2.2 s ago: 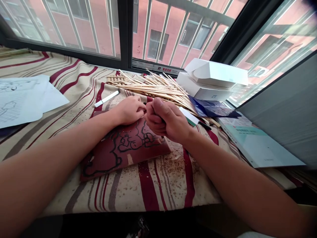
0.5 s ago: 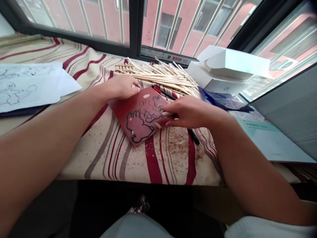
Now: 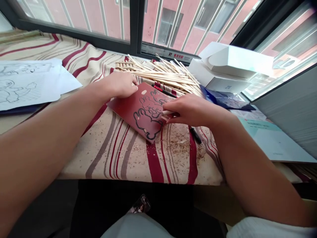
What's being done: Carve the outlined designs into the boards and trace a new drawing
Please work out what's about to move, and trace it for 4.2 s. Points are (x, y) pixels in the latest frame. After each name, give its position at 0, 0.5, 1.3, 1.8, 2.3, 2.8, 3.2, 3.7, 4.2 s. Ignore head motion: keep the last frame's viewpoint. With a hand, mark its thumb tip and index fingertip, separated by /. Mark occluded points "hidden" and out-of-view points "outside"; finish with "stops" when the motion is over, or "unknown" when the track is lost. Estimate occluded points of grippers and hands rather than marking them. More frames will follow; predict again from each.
red board with rabbit outlines: (143, 110) (145, 111) (144, 112) (144, 112) (146, 115) (149, 123) (146, 131) stops
wooden-handled carving tool: (169, 113) (199, 81) (182, 89) (183, 86) (188, 82) (188, 85) (193, 89) (182, 98) (182, 100)
left hand: (135, 87)/(136, 87) (143, 90)/(141, 86) (144, 92)/(145, 85) (146, 93)/(144, 85) (148, 97)/(148, 92) (152, 103)/(156, 96) (153, 104)/(160, 99) stops
right hand: (165, 121)/(175, 118) (196, 60)/(190, 84) (176, 75)/(176, 89) (180, 74)/(181, 85) (187, 70)/(187, 82) (185, 69)/(187, 84) (188, 72)/(188, 89) (174, 85)/(178, 97) (172, 87)/(177, 99)

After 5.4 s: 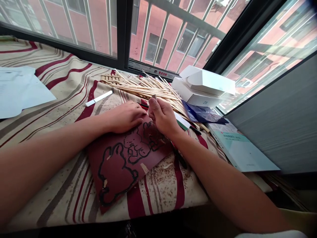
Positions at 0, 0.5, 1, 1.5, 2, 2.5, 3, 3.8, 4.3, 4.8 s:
wooden-handled carving tool: (154, 114) (183, 101) (176, 102) (170, 102) (166, 102) (175, 101) (190, 101) (177, 111) stops
white marker pen: (99, 99) (99, 99) (99, 99) (125, 92) (126, 85) (170, 97) (179, 115) (168, 121) stops
left hand: (143, 120)/(143, 120) (140, 116)/(144, 115) (141, 116)/(145, 114) (120, 96)/(124, 92) (117, 95)/(115, 98) (154, 105)/(153, 109) (138, 117)/(138, 110) (139, 119)/(135, 115) stops
right hand: (149, 98)/(152, 115) (177, 81)/(175, 102) (187, 119)/(189, 118) (158, 112)/(156, 108) (154, 103)/(153, 103) (160, 93)/(158, 100) (171, 117)/(176, 116) (162, 122)/(167, 121) stops

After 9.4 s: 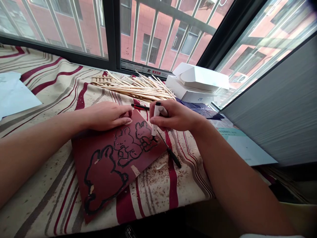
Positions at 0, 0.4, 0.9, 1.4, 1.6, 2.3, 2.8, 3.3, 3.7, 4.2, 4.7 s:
wooden-handled carving tool: (163, 111) (168, 108) (166, 110) (165, 112) (164, 111) (175, 99) (165, 98) (169, 101) (189, 89) (136, 155) (134, 150)
white marker pen: (156, 120) (160, 117) (159, 120) (158, 120) (157, 120) (155, 101) (151, 100) (147, 103) (163, 85) (112, 152) (112, 148)
left hand: (130, 120)/(127, 118) (130, 121)/(127, 118) (130, 121)/(127, 119) (130, 121)/(127, 118) (131, 121)/(127, 118) (131, 125)/(145, 111) (144, 113)/(145, 114) (142, 109)/(141, 112) (135, 110)/(135, 107) (128, 112)/(134, 109) (129, 114)/(134, 112)
right hand: (149, 121)/(155, 121) (153, 119)/(158, 118) (152, 121)/(160, 121) (151, 120)/(159, 120) (151, 120)/(159, 120) (148, 99)/(153, 102) (135, 103)/(145, 102) (147, 101)/(147, 101) (156, 86)/(157, 89) (103, 157)/(108, 152) (105, 154)/(109, 152)

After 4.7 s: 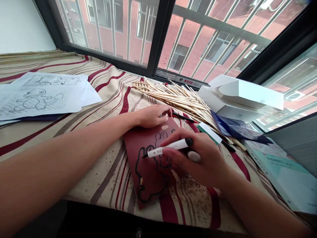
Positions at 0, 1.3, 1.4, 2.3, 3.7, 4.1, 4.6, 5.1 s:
wooden-handled carving tool: (192, 156) (215, 182) (202, 184) (208, 191) (211, 190) (206, 190) (212, 194) (213, 193)
white marker pen: (168, 149) (176, 169) (170, 171) (173, 172) (174, 173) (171, 173) (175, 176) (175, 176)
right hand: (162, 152)/(165, 151) (165, 172)/(169, 168) (161, 179)/(166, 173) (162, 181)/(164, 175) (163, 179)/(165, 175) (163, 183)/(164, 176) stops

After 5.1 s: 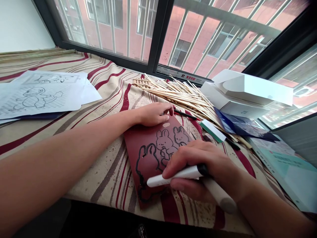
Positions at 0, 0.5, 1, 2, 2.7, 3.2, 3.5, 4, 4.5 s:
red board with rabbit outlines: (156, 157) (156, 157) (156, 157) (156, 157) (156, 157) (156, 157) (156, 157) (164, 155) (158, 141)
wooden-handled carving tool: (218, 194) (214, 194) (217, 196) (249, 113) (235, 115) (228, 117) (214, 121) (190, 156) (192, 131)
white marker pen: (177, 176) (176, 173) (176, 176) (226, 107) (209, 109) (209, 109) (153, 86) (136, 95) (136, 95)
left hand: (168, 118)/(171, 117) (168, 118)/(171, 117) (168, 118)/(171, 117) (180, 122)/(199, 105) (189, 119)/(185, 112) (189, 109)/(182, 111) (149, 89)/(145, 89) (163, 111)/(168, 108) (160, 110)/(162, 103)
right hand: (165, 185)/(166, 178) (165, 184)/(165, 176) (165, 187)/(166, 179) (216, 99)/(214, 107) (200, 111)/(201, 109) (198, 111)/(196, 106) (193, 126)/(192, 117) (197, 169)/(195, 164) (190, 142)/(194, 138)

